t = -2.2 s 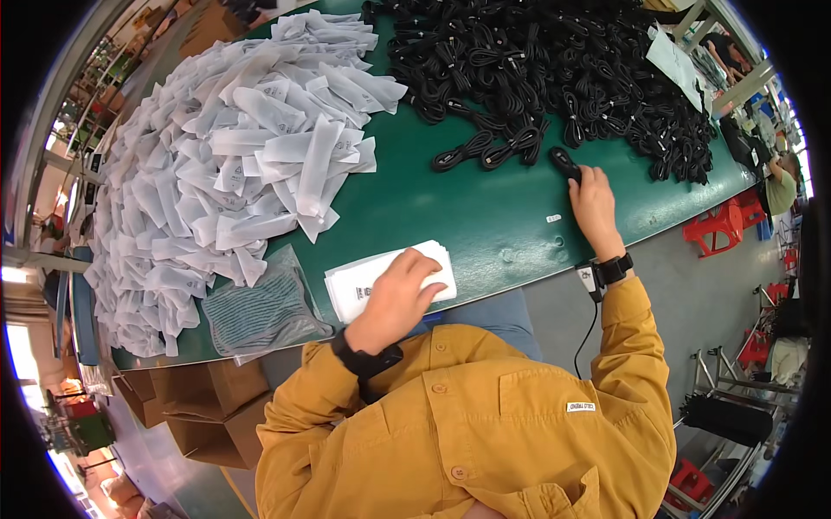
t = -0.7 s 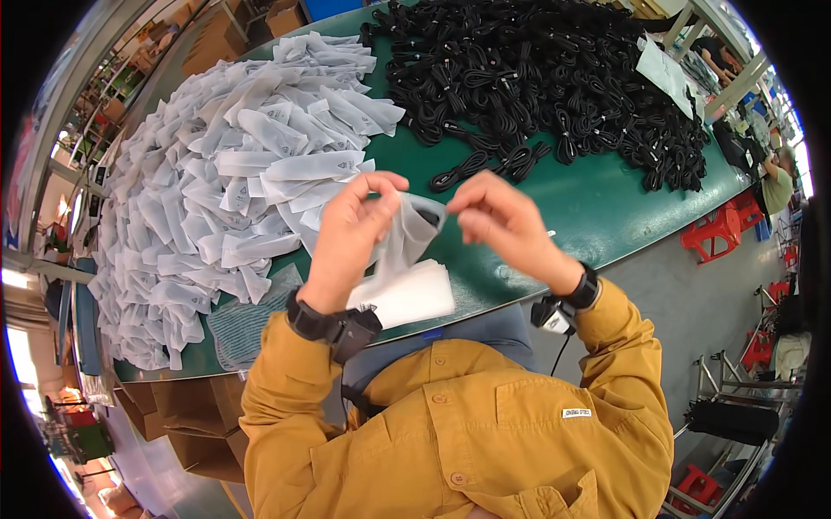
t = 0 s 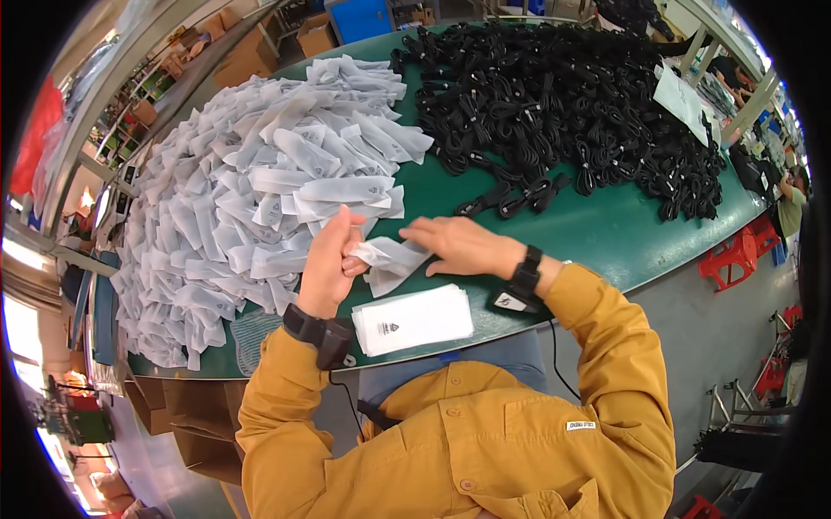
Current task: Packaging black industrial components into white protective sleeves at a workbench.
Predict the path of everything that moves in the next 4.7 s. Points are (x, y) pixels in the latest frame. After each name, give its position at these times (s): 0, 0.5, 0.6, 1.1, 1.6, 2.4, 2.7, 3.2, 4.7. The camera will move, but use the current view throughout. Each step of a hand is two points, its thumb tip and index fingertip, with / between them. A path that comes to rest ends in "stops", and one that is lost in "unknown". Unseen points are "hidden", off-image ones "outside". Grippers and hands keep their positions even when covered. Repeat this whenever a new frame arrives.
white protective sleeve: (392, 262) (328, 132) (326, 140) hidden hidden hidden hidden hidden hidden
black coiled cable: (483, 201) (483, 201) (483, 201) (483, 201) (501, 254) (493, 324) (480, 311) hidden hidden
white protective sleeve: (413, 320) (413, 320) (413, 320) (413, 320) (400, 319) (417, 300) (451, 311) (356, 227) (356, 227)
black coiled cable: hidden hidden hidden hidden hidden (560, 234) (560, 234) (568, 228) (494, 317)
white protective sleeve: hidden hidden hidden hidden hidden hidden hidden (428, 316) (413, 303)
left hand: (353, 223)/(358, 227) (252, 143)/(251, 140) (273, 167)/(261, 152) (459, 326)/(454, 316) (451, 316)/(447, 313) (455, 318)/(456, 314) (449, 301)/(446, 298) (395, 275)/(389, 259) (456, 320)/(458, 318)
right hand: (426, 261)/(414, 241) (379, 175)/(377, 152) (375, 149)/(371, 115) (479, 209)/(463, 183) (524, 242)/(517, 226) (481, 308)/(480, 300) (481, 303)/(472, 291) (560, 248)/(562, 238) (490, 323)/(481, 303)

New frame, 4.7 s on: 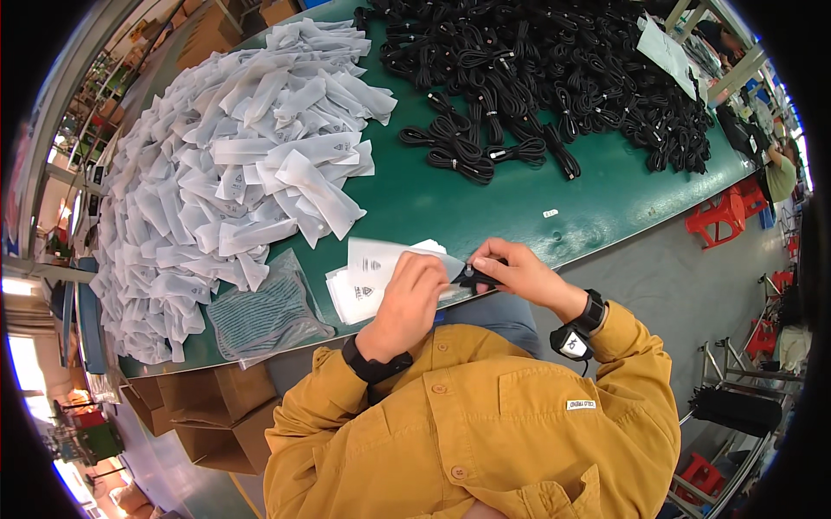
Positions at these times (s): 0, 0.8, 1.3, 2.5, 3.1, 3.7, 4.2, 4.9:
white protective sleeve: (390, 263) (317, 158) (331, 176) stops
black coiled cable: (456, 136) (457, 131) (470, 210) (475, 271) (473, 266) (464, 274) (458, 282) (452, 271)
white protective sleeve: hidden (393, 281) (375, 285) (373, 283) (374, 282) (371, 283) (371, 266) (423, 267)
left hand: (437, 278)/(439, 276) (320, 176)/(311, 159) (440, 278)/(434, 272) (424, 272)/(420, 272) (425, 273)/(424, 272) (420, 274)/(418, 272) (422, 269)/(420, 266) (419, 254)/(413, 253)
right hand: (474, 280)/(463, 259) (466, 158)/(464, 139) (497, 217)/(494, 210) (498, 273)/(497, 263) (497, 276)/(497, 263) (492, 278)/(492, 269) (484, 281)/(476, 271) (457, 279)/(451, 262)

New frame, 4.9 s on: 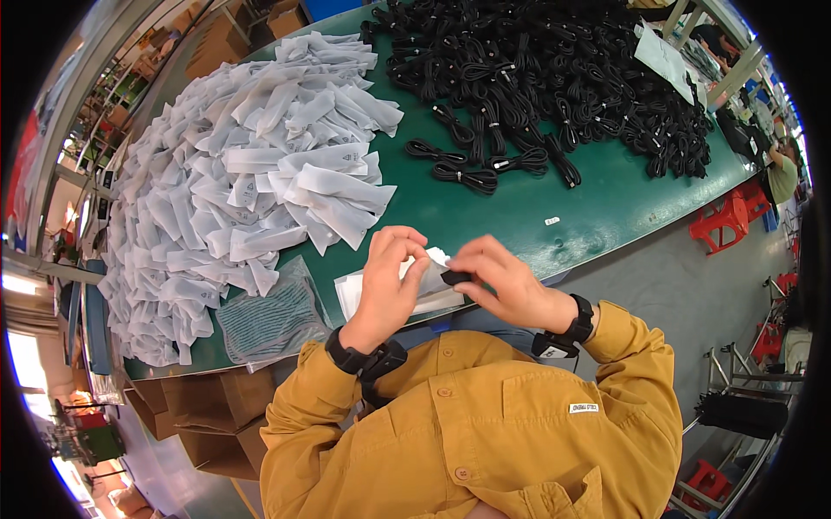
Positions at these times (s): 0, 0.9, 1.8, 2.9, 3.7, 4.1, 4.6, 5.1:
white protective sleeve: (428, 274) (346, 189) (346, 189) hidden hidden hidden hidden hidden
black coiled cable: (465, 178) (485, 193) (482, 247) (446, 239) (421, 245) hidden hidden hidden
white protective sleeve: hidden (410, 287) (380, 289) (413, 268) (414, 278) (371, 209) (316, 178) (316, 178)
black coiled cable: (519, 162) (519, 162) (519, 162) (519, 162) (519, 162) (519, 162) (495, 190) (471, 271)
white protective sleeve: hidden hidden hidden hidden hidden (399, 287) (377, 288) (373, 287)
left hand: (424, 260)/(419, 258) (296, 325)/(284, 313) (442, 282)/(439, 278) (418, 248)/(416, 247) (405, 227)/(427, 219) (320, 201)/(328, 185) (438, 289)/(436, 281) (429, 281)/(424, 280)
right hand: (461, 284)/(456, 267) (502, 212)/(499, 193) (496, 261)/(488, 237) (462, 261)/(454, 234) (438, 256)/(437, 245) (493, 172)/(484, 160) (509, 204)/(498, 181) (481, 281)/(475, 259)

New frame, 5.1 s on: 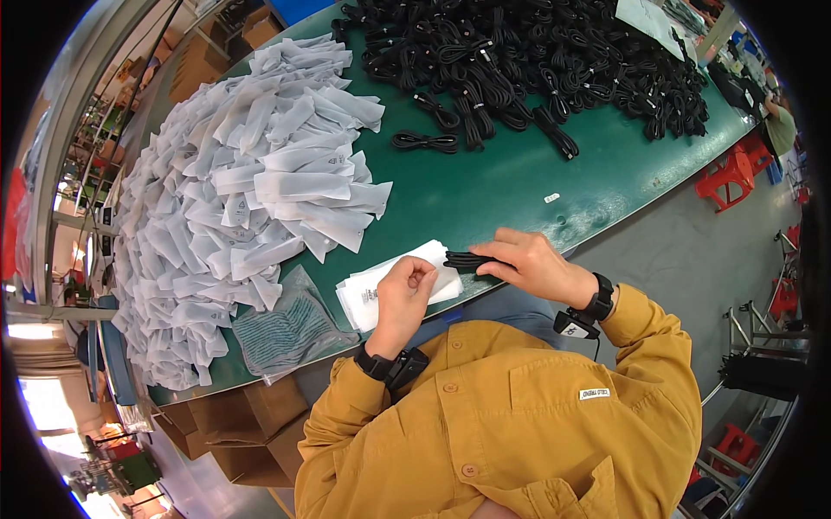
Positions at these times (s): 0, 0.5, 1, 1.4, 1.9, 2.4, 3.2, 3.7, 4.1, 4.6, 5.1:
black coiled cable: (473, 261) (473, 261) (465, 274) (448, 250) hidden hidden hidden hidden hidden hidden hidden
white protective sleeve: (377, 288) (376, 286) (384, 269) (424, 268) (308, 168) (312, 176) (312, 176) hidden hidden hidden hidden
black coiled cable: (556, 135) (556, 135) (556, 135) (556, 135) (550, 124) (501, 212) (478, 267) (425, 216) hidden hidden hidden
white protective sleeve: hidden hidden hidden hidden (401, 285) (380, 287) (386, 268) (403, 231) (292, 146) (302, 186) (302, 186)
black coiled cable: (425, 141) (425, 141) (425, 141) (425, 141) (425, 141) (425, 141) (425, 141) (425, 141) (416, 141) (446, 171) (465, 264)
white protective sleeve: hidden hidden hidden hidden hidden hidden hidden hidden (399, 287) (384, 289) (377, 287)
left hand: (433, 274)/(428, 274) (427, 274)/(423, 271) (432, 276)/(430, 272) (424, 256)/(420, 254) (296, 214)/(289, 199) (436, 275)/(430, 272) (438, 271)/(437, 270) (394, 216)/(402, 214) (272, 166)/(267, 151) (445, 279)/(443, 274) (434, 271)/(430, 269)
right hand: (485, 270)/(475, 248) (479, 266)/(486, 261) (473, 274)/(480, 264) (459, 268)/(454, 247) (544, 141)/(545, 122) (515, 226)/(515, 207) (479, 272)/(468, 256) (435, 230)/(425, 202) (432, 151)/(423, 130) (467, 179)/(461, 162) (491, 275)/(480, 254)

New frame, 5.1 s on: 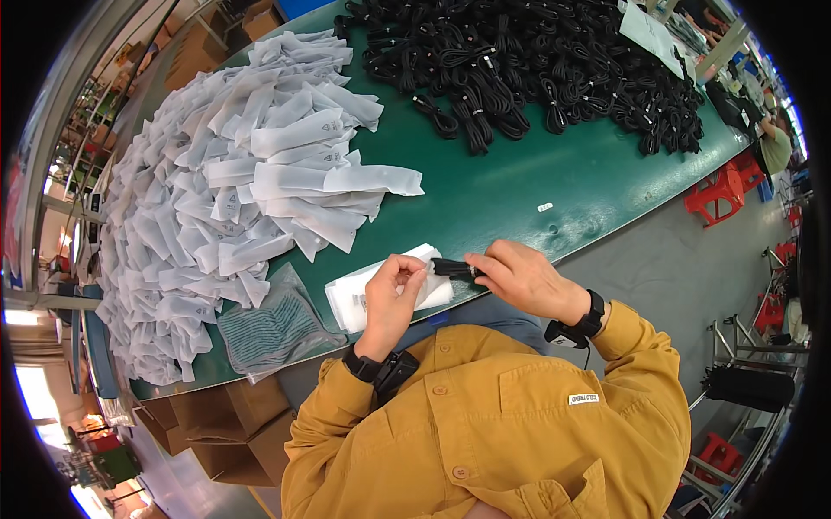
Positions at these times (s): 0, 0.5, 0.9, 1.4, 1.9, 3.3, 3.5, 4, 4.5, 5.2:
black coiled cable: (457, 269) (446, 248) hidden hidden hidden hidden hidden hidden hidden hidden
white protective sleeve: (366, 288) (418, 273) (301, 173) (319, 193) (319, 193) hidden hidden hidden hidden hidden
black coiled cable: (474, 128) (474, 128) (469, 120) (479, 159) (473, 279) hidden hidden hidden hidden hidden
white protective sleeve: hidden hidden (389, 289) (374, 291) (368, 291) (321, 187) (321, 187) (321, 187) (321, 187) hidden
black coiled cable: hidden hidden hidden (466, 128) (466, 128) (477, 158) (480, 187) (463, 277) (472, 268) hidden
white protective sleeve: hidden hidden hidden hidden hidden (374, 291) (373, 291) (372, 292) (376, 278) (327, 177)
left hand: (424, 275)/(420, 273) (427, 258)/(422, 254) (283, 165)/(281, 155) (436, 278)/(432, 273) (425, 276)/(422, 274) (439, 278)/(436, 273) (437, 276)/(432, 273) (430, 274)/(427, 272) (439, 278)/(436, 275) (344, 212)/(339, 195)
right hand: (482, 281)/(473, 259) (452, 260)/(444, 241) (464, 147)/(468, 133) (500, 181)/(507, 174) (507, 285)/(502, 270) (487, 171)/(484, 153) (495, 198)/(488, 180) (490, 282)/(473, 270) (468, 275)/(457, 249) (506, 129)/(508, 105)

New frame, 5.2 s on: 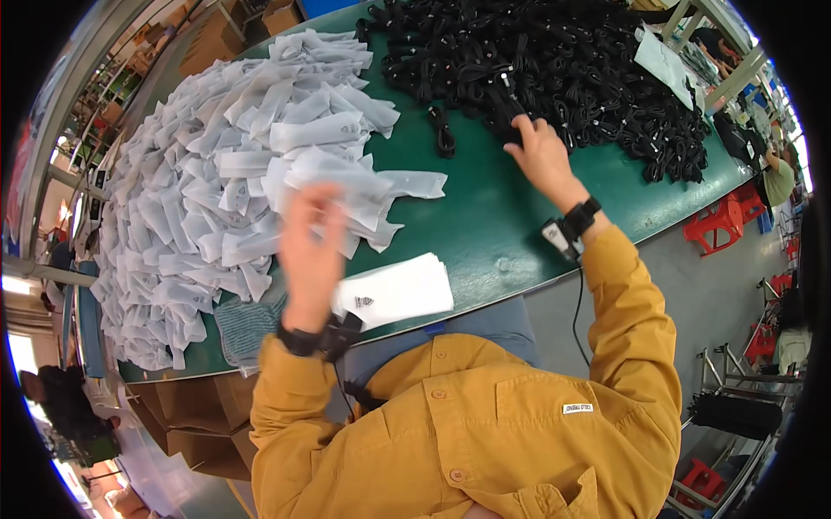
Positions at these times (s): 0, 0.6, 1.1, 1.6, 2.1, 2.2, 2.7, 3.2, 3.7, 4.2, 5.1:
black coiled cable: (512, 119) (499, 157) (477, 267) (469, 295) (450, 272) (455, 260) hidden hidden hidden hidden hidden
white protective sleeve: (395, 291) (371, 295) (371, 294) (373, 283) (420, 281) (421, 279) (383, 224) (320, 194) (320, 194) (320, 194) hidden
black coiled cable: hidden hidden (470, 188) (470, 188) (470, 188) (470, 188) (470, 188) (477, 195) (477, 280) (461, 266) hidden
white protective sleeve: hidden hidden hidden hidden hidden hidden (391, 295) (374, 294) (370, 295) (427, 276) (329, 187)
black coiled cable: hidden hidden (469, 145) (469, 145) (469, 145) (469, 145) (469, 145) (469, 145) (469, 145) (469, 145) (485, 201)
left hand: (353, 215)/(349, 198) (436, 287)/(431, 285) (431, 284)/(427, 282) (427, 285)/(424, 282) (428, 277)/(424, 272) (425, 266)/(422, 264) (334, 187)/(341, 182) (440, 295)/(438, 286) (427, 285)/(425, 283) (429, 268)/(427, 265) (439, 295)/(436, 286)
right hand: (515, 147)/(519, 124) (520, 170)/(530, 158) (496, 271)/(498, 263) (484, 293)/(484, 284) (467, 276)/(467, 266) (462, 274)/(461, 262) (458, 218)/(462, 191) (485, 209)/(491, 187) (489, 291)/(491, 274) (468, 279)/(463, 260) (498, 209)/(502, 196)

